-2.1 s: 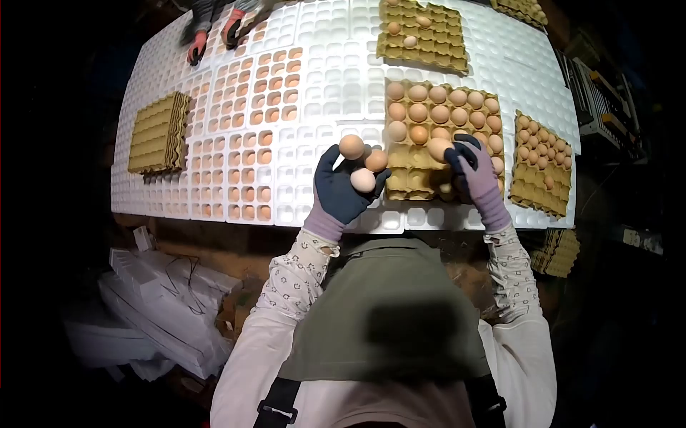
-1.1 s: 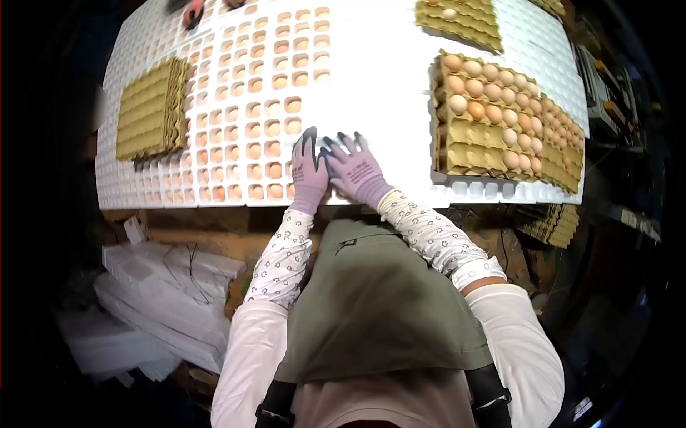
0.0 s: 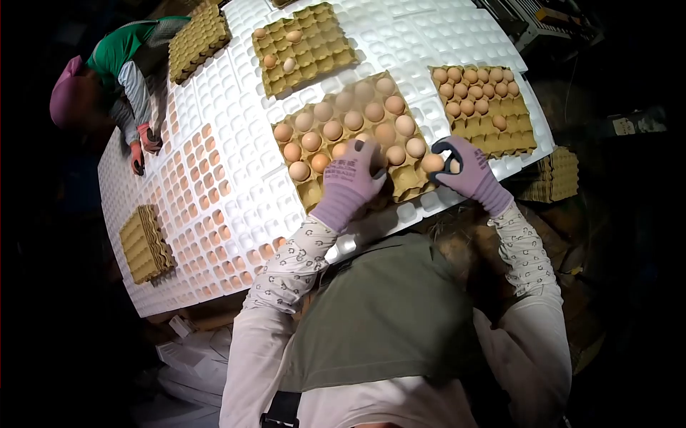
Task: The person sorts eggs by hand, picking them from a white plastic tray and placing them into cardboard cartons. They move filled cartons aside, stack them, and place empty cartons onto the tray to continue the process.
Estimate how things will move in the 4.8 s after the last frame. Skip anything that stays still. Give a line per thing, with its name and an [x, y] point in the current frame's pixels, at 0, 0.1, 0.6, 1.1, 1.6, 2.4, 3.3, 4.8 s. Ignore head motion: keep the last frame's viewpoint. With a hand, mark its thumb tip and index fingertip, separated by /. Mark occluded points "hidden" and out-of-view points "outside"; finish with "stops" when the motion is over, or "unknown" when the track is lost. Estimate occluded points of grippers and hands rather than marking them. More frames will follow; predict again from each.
handful of brown eggs: [370, 155] [373, 144] [300, 184] [247, 239] hidden hidden hidden hidden
handful of brown eggs: [437, 163] [445, 141] [398, 147] [260, 230] hidden hidden hidden hidden
handful of brown eggs: hidden hidden hidden hidden hidden [289, 150] [240, 219] hidden
handful of brown eggs: hidden hidden hidden hidden hidden [316, 161] [290, 152] hidden
left hand: [382, 171]/[376, 149] [390, 165]/[388, 144] [313, 193]/[298, 168] [249, 245]/[243, 233] [244, 221]/[229, 208] [296, 162]/[288, 144] [238, 218]/[239, 207] [253, 162]/[233, 147]
right hand: [440, 169]/[438, 149] [442, 153]/[436, 134] [408, 136]/[386, 132] [265, 234]/[261, 220] [245, 233]/[239, 212] [324, 173]/[319, 152] [289, 130]/[276, 138] [289, 180]/[286, 153]

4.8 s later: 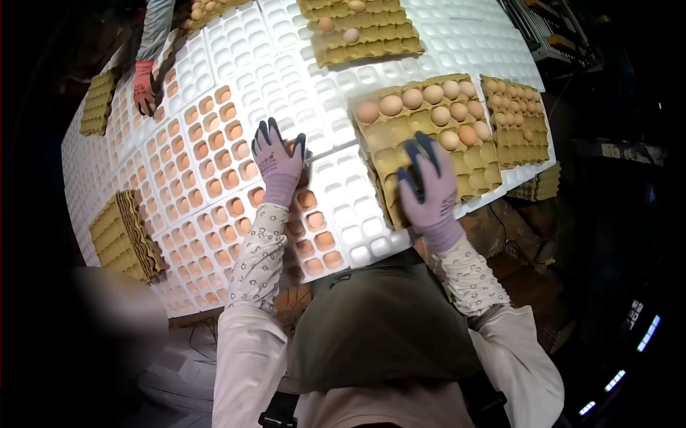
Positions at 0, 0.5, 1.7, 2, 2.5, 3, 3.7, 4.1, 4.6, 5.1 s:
handful of brown eggs: hidden [448, 115] [265, 138] hidden hidden hidden hidden hidden hidden hidden
handful of brown eggs: hidden [519, 129] [323, 129] hidden hidden hidden hidden hidden hidden hidden
handful of brown eggs: hidden hidden hidden [384, 106] [384, 106] [343, 86] [436, 95] [370, 77] [245, 96] [249, 89]
handful of brown eggs: hidden hidden hidden [437, 87] [437, 87] [418, 98] [506, 92] [481, 82] [280, 88] [283, 81]
left hand: [307, 140]/[279, 117] [458, 124]/[451, 106] [276, 139]/[267, 137] [273, 135]/[267, 121] [276, 106]/[256, 91] [372, 97]/[360, 76] [448, 97]/[438, 79] [397, 87]/[380, 68] [251, 99]/[239, 95] [241, 74]/[223, 63]
right hand: [405, 173]/[412, 142] [520, 136]/[511, 116] [339, 130]/[334, 114] [301, 134]/[305, 119] [287, 121]/[289, 84] [427, 106]/[418, 78] [504, 83]/[497, 74] [477, 81]/[474, 73] [280, 87]/[289, 76] [259, 65]/[266, 55]

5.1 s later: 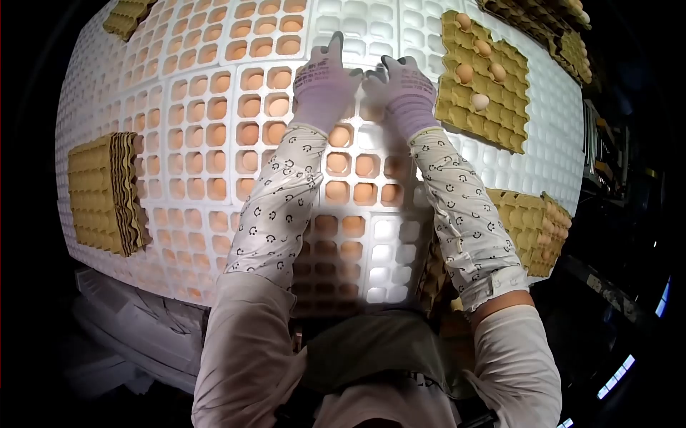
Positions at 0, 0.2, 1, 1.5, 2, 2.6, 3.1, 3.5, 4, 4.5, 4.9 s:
cardboard egg tray: [504, 230] [504, 230] [468, 238] [489, 213] [266, 234] [253, 232] stops
handful of brown eggs: [356, 100] [361, 98] [378, 91] hidden hidden hidden hidden hidden hidden hidden hidden
handful of brown eggs: [401, 114] [403, 112] [415, 101] hidden hidden hidden hidden hidden hidden hidden hidden
handful of brown eggs: hidden hidden hidden hidden hidden [447, 295] [447, 295] [444, 296] [450, 282] [451, 258] [428, 252]
handful of brown eggs: hidden hidden hidden hidden hidden hidden hidden hidden [475, 291] [507, 283] [488, 243]
left hand: [353, 71]/[335, 40] [374, 106]/[363, 71] [398, 139]/[379, 106] [403, 176]/[383, 161] [271, 331]/[277, 317] [399, 193]/[385, 177] [398, 162]/[379, 144] [443, 314]/[453, 306] [453, 298]/[462, 280] [456, 280]/[457, 260] [443, 273]/[451, 255]
right hand: [380, 73]/[389, 64] [387, 88]/[402, 68] [518, 275]/[523, 267] [543, 259]/[545, 249] [412, 297]/[400, 272] [514, 313]/[519, 302] [493, 320]/[501, 309] [460, 314]/[467, 304] [473, 296]/[478, 291] [503, 292]/[505, 276] [488, 252]/[492, 241]

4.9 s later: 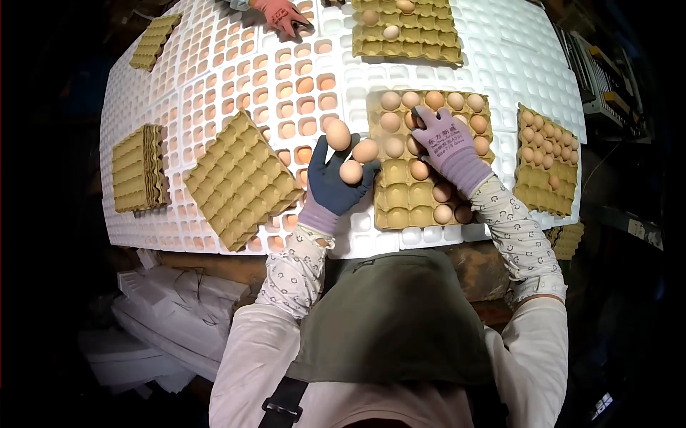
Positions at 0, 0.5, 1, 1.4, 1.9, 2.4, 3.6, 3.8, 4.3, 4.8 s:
cardboard tray with five eggs: [405, 29] [405, 29] [405, 29] [405, 29] [405, 22] [419, 29] [223, 72] stops
handful of brown eggs: [350, 152] [340, 67] [339, 56] hidden hidden hidden hidden hidden hidden hidden
handful of brown eggs: [418, 134] [378, 66] [408, 51] hidden hidden hidden hidden hidden hidden hidden
handful of brown eggs: hidden hidden hidden hidden hidden hidden hidden [450, 210] [465, 215] [478, 220]
left hand: [368, 167]/[363, 143] [351, 72]/[345, 62] [344, 53]/[331, 42] [357, 70]/[340, 47] [360, 39]/[349, 48] [377, 42]/[360, 42] [274, 165]/[251, 147] [323, 170]/[303, 142] [393, 159]/[395, 138] [447, 209]/[453, 184]
right hand: [425, 145]/[421, 130] [381, 72]/[391, 62] [396, 42]/[397, 40] [334, 34]/[342, 21] [455, 40]/[464, 49] [474, 56]/[472, 55] [275, 78]/[287, 65] [454, 115]/[457, 96] [450, 232]/[451, 217] [471, 229]/[479, 218]

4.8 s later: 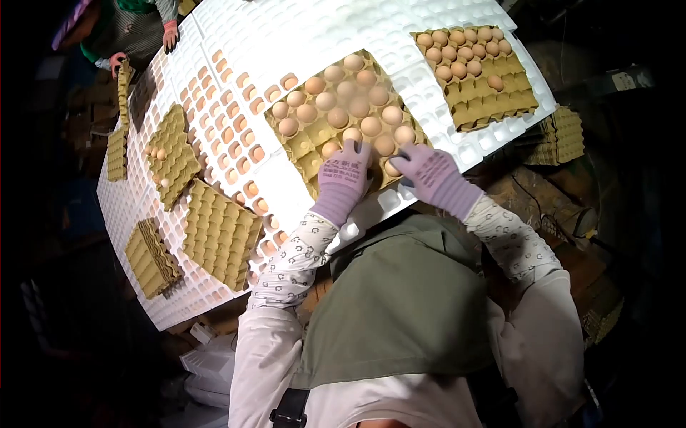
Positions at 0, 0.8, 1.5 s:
handful of brown eggs: [359, 155] [279, 144] hidden
handful of brown eggs: [397, 166] [434, 145] [257, 58]
left hand: [368, 172]/[360, 146] [290, 148]/[270, 121] [249, 67]/[243, 56]
right hand: [404, 178]/[405, 163] [437, 132]/[430, 130] [262, 54]/[264, 44]

